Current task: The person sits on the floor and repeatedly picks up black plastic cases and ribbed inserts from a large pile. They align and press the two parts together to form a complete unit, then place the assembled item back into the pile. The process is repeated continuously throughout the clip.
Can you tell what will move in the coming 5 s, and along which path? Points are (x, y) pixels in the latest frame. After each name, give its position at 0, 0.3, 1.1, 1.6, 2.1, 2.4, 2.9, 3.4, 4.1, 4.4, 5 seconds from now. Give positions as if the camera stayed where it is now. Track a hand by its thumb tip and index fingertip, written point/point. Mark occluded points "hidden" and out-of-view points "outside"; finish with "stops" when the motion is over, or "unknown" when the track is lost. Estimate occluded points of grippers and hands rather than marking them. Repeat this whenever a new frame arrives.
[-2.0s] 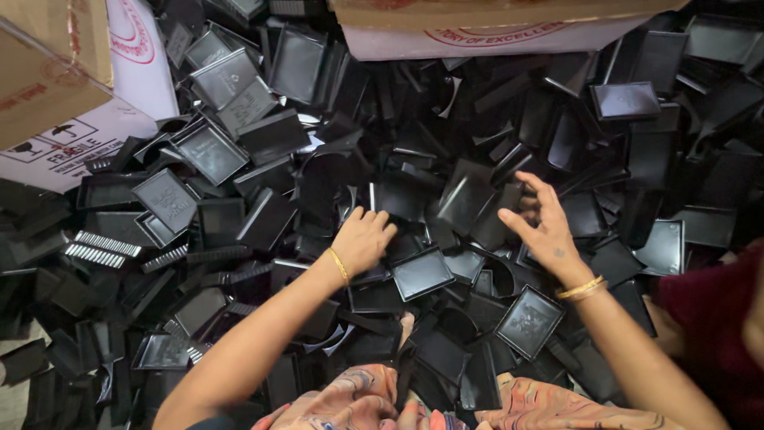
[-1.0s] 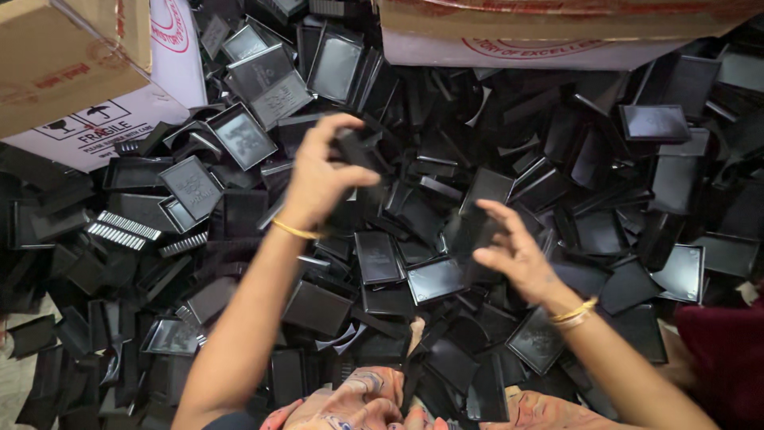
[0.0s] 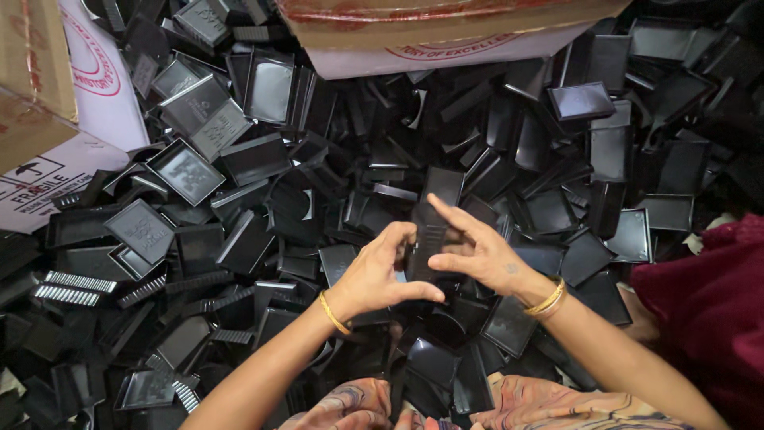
black ribbed insert: (432, 242) (447, 221) hidden hidden hidden hidden hidden hidden hidden hidden hidden
black plastic case: (418, 248) (433, 228) hidden hidden hidden hidden hidden hidden hidden hidden hidden
black plastic case: hidden hidden hidden (414, 216) (432, 226) (449, 229) (450, 227) hidden hidden hidden hidden
black ribbed insert: hidden hidden hidden (489, 220) (516, 202) (489, 221) (464, 225) hidden hidden hidden hidden
black plastic case: (221, 130) (221, 130) (221, 130) (221, 130) (221, 130) (221, 130) (221, 130) (220, 133) (218, 138) (427, 236) (432, 240)
black ribbed insert: hidden hidden hidden hidden hidden hidden hidden (491, 225) (475, 234) (461, 217) (465, 225)
black plastic case: (186, 172) (186, 172) (186, 172) (186, 172) (186, 172) (186, 172) (186, 172) (186, 172) (249, 129) (247, 150) (247, 150)
left hand: (439, 300)/(422, 231) (422, 255)/(421, 212) (435, 190)/(437, 160) (402, 232)/(413, 211) (423, 260)/(424, 208) (444, 271)/(457, 229) (433, 247)/(426, 213) (235, 27)/(229, 13) (270, 153)/(230, 104) (439, 258)/(426, 197) (434, 270)/(434, 215)
right hand: (435, 263)/(430, 199) (463, 228)/(457, 193) (509, 215)/(517, 184) (500, 231)/(491, 199) (513, 235)/(501, 182) (481, 264)/(471, 192) (466, 245)/(464, 204) (492, 244)/(509, 212) (491, 213)/(495, 206) (480, 211)/(471, 186) (470, 255)/(465, 191)

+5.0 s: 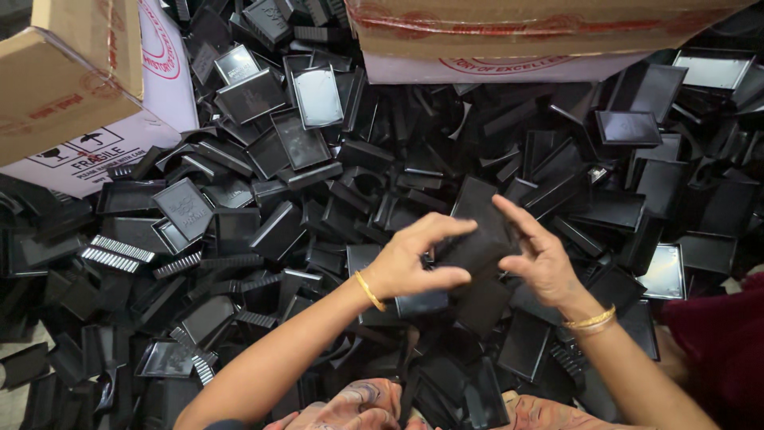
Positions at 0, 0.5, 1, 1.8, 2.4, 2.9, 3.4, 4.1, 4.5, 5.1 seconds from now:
black plastic case: (318, 96) (318, 96) (318, 96) (377, 141) (459, 234) (474, 245) (484, 239) hidden hidden hidden
black ribbed insert: hidden hidden (465, 259) (457, 240) (472, 218) (499, 225) (497, 236) hidden hidden hidden
black plastic case: (301, 140) (301, 140) (301, 140) (301, 140) (301, 140) (301, 140) (301, 140) (290, 139) (286, 139) (433, 195)
black ribbed insert: hidden hidden hidden hidden hidden hidden hidden (474, 202) (489, 211) (477, 222)
left hand: (461, 280)/(467, 225) (457, 260)/(460, 224) unknown
right hand: (498, 268)/(498, 205) (494, 248)/(493, 218) (470, 293)/(473, 265) (470, 276)/(465, 236) (493, 266)/(506, 193) (507, 261)/(532, 191) (519, 223)/(522, 192) (458, 240)/(454, 201) (485, 233)/(493, 189) (471, 237)/(488, 176)

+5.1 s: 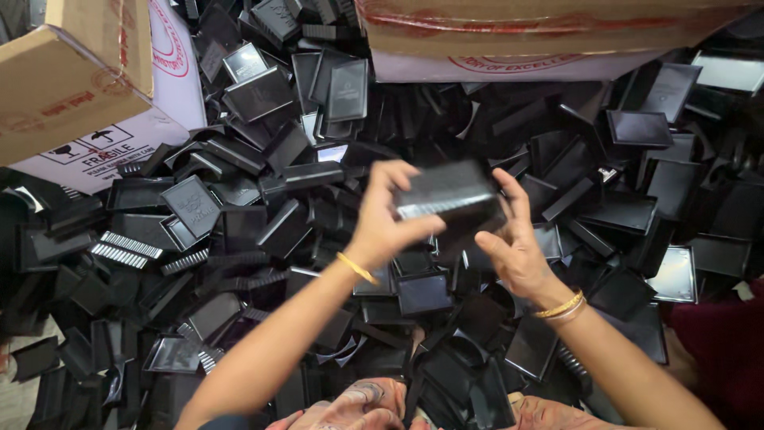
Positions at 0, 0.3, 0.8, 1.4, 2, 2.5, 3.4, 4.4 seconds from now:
black plastic case: (439, 193) (458, 219) (482, 213) hidden hidden hidden hidden hidden
black plastic case: (347, 91) (347, 91) (347, 91) (348, 97) (379, 129) (450, 218) (474, 186) hidden
left hand: (438, 224)/(404, 181) (454, 266)/(460, 200) (456, 250)/(458, 203) (358, 79)/(335, 49) (384, 165)/(365, 132) (442, 255)/(446, 207) (414, 217)/(409, 174) (339, 91)/(334, 35)
right hand: (477, 236)/(495, 175) (478, 257)/(499, 177) (509, 224)/(516, 176) (639, 34)/(672, 8) (458, 222)/(477, 207) (456, 257)/(480, 172) (553, 200)/(530, 177) (523, 280)/(522, 240)

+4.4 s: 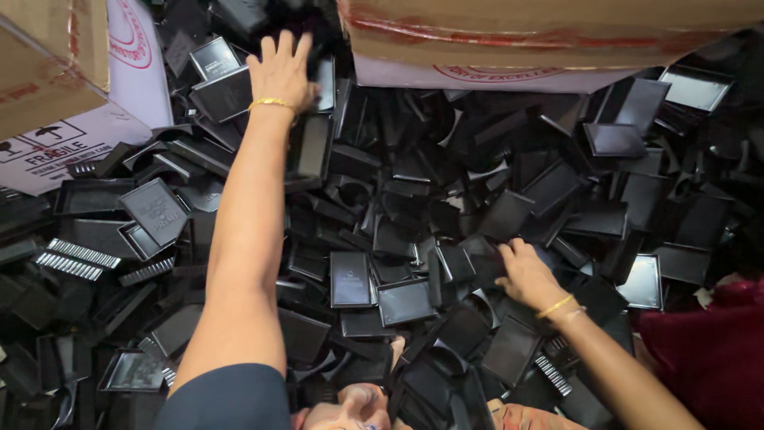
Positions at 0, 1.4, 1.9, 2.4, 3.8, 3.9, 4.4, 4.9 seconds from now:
black plastic case: hidden (427, 269) (445, 270) (476, 241) hidden hidden hidden hidden
black ribbed insert: (487, 259) (447, 272) (464, 266) (493, 243) hidden hidden hidden hidden
black plastic case: hidden hidden hidden hidden (477, 278) (477, 283) (481, 279) (429, 61)
black ribbed insert: hidden hidden hidden hidden (518, 281) (518, 284) (497, 287) (438, 68)
left hand: (317, 88)/(312, 29) (442, 301)/(443, 228) (458, 294)/(457, 248) (459, 255)/(473, 213) (462, 319)/(487, 276) (457, 323)/(485, 285) (432, 276)/(465, 250) (388, 73)/(396, 14)
right hand: (499, 282)/(498, 243) (463, 309)/(469, 264) (466, 278)/(470, 232) (494, 265)/(504, 233) (494, 322)/(533, 252) (490, 325)/(531, 253) (489, 307)/(503, 254) (565, 288)/(610, 270)

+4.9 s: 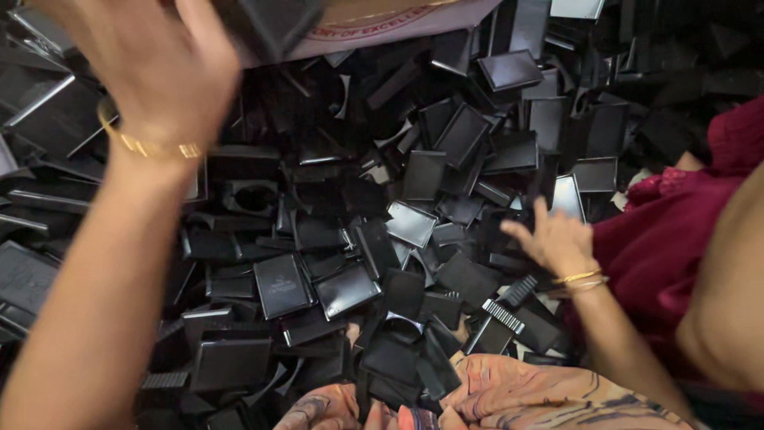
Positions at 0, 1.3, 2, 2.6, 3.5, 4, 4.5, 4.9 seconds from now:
black plastic case: hidden (387, 195) (416, 239) (416, 243) (419, 211) hidden hidden hidden
black ribbed insert: hidden (442, 207) (457, 222) (462, 235) (434, 209) hidden hidden hidden
left hand: (233, 49)/outside (423, 249)/(375, 184) (430, 292)/(421, 222) (423, 300)/(417, 237) (399, 224)/(401, 179) (391, 191)/(381, 135) (342, 51)/(321, 0) (373, 113)/(367, 50)
right hand: (504, 225)/(540, 196) (464, 228)/(466, 200) (436, 277)/(443, 209) (430, 281)/(453, 234) (449, 229)/(454, 192) (417, 221)/(432, 172) (426, 281)/(448, 265) (447, 228)/(440, 220)

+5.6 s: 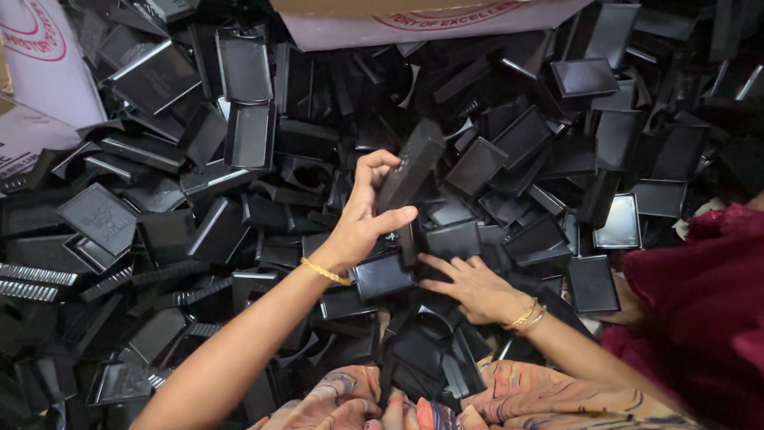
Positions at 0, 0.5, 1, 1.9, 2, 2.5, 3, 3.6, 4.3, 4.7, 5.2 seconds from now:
black plastic case: (409, 167) (442, 245) (448, 243) (429, 251) (432, 244) hidden hidden hidden hidden hidden hidden
black ribbed insert: hidden (474, 237) (477, 234) (459, 248) (450, 229) hidden hidden hidden hidden hidden hidden
left hand: (410, 213)/(393, 160) (433, 290)/(437, 235) (437, 303)/(451, 235) (432, 280)/(438, 246) (435, 278)/(454, 242) (450, 215)/(477, 188) (408, 343)/(436, 342) (314, 115)/(314, 70) (391, 386)/(395, 385) (384, 383)/(389, 379) (382, 361)/(388, 345)
right hand: (466, 312)/(425, 287) (469, 273)/(493, 189) (472, 262)/(504, 181) (473, 241)/(451, 227) (490, 244)/(472, 217) (600, 201)/(654, 150) (524, 314)/(587, 289) (465, 216)/(507, 147) (551, 292)/(581, 266) (555, 286)/(583, 259) (550, 267)/(570, 240)

